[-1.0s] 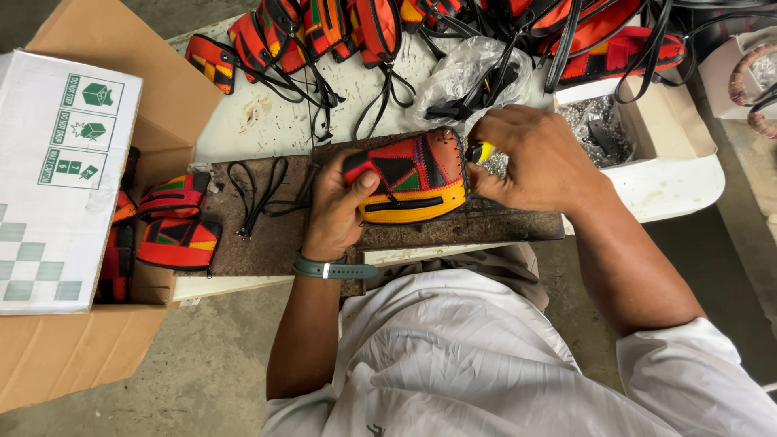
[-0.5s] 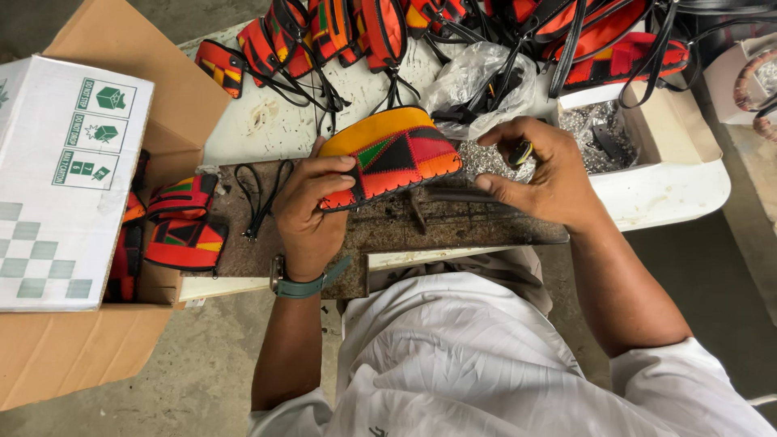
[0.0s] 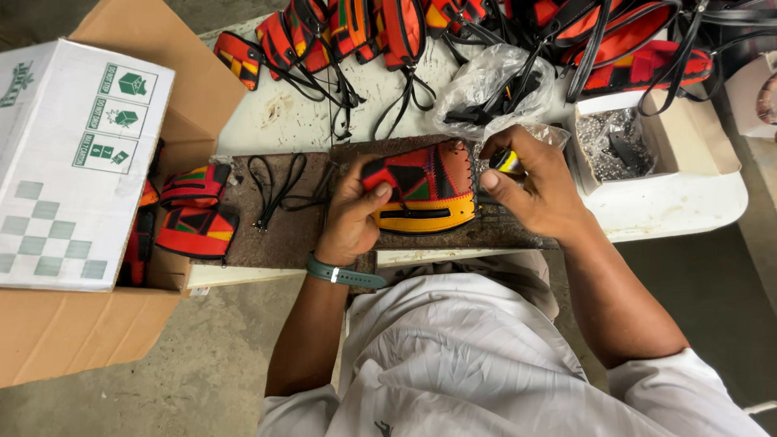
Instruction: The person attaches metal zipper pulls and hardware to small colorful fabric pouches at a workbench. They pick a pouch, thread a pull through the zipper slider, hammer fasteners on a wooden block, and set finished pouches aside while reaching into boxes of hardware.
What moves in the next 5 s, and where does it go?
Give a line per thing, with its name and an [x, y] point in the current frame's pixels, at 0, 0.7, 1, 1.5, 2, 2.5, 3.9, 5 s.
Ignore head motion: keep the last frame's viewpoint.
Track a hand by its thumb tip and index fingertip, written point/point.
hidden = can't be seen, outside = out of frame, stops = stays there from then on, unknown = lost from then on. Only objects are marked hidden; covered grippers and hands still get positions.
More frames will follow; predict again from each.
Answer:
red and yellow patchwork zipper pouch: [419, 187] [420, 196] [417, 196] [417, 190] [415, 192] [414, 192] [397, 192] [438, 188]
yellow lighter: [505, 160] [501, 163] [496, 167] [495, 173] [493, 176] [492, 180] [680, 148] [607, 137]
left hand: [386, 187]/[383, 157] [386, 192]/[383, 168] [384, 192]/[382, 168] [383, 189]/[380, 166] [381, 191]/[377, 168] [381, 189]/[378, 167] [375, 196]/[354, 175] [446, 209]/[416, 151]
right hand: [481, 174]/[491, 154] [482, 178]/[506, 160] [478, 184]/[500, 165] [478, 189]/[496, 165] [479, 192]/[493, 168] [479, 195]/[494, 171] [672, 155]/[694, 138] [450, 238]/[469, 149]

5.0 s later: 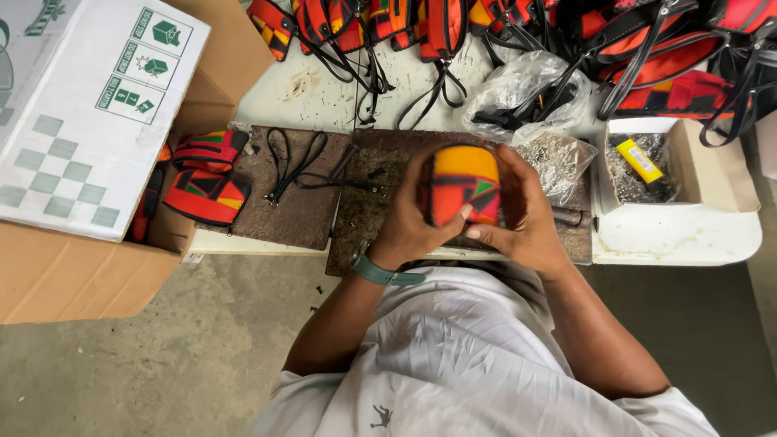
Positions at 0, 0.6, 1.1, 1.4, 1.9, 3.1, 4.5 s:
red and yellow patchwork zipper pouch: [464, 187] [450, 197] [445, 169] [438, 166] [433, 177] [413, 201] [412, 188]
left hand: [468, 209]/[448, 147] [446, 212]/[442, 151] [464, 224]/[433, 157] [441, 225]/[391, 144] [438, 199]/[431, 168] [412, 211]/[409, 189] [408, 168]/[400, 164]
right hand: [469, 238]/[500, 152] [450, 229]/[461, 183] [472, 209]/[466, 186] [461, 216]/[462, 203] [461, 222]/[456, 182] [507, 200]/[515, 197] [535, 158]/[539, 151]

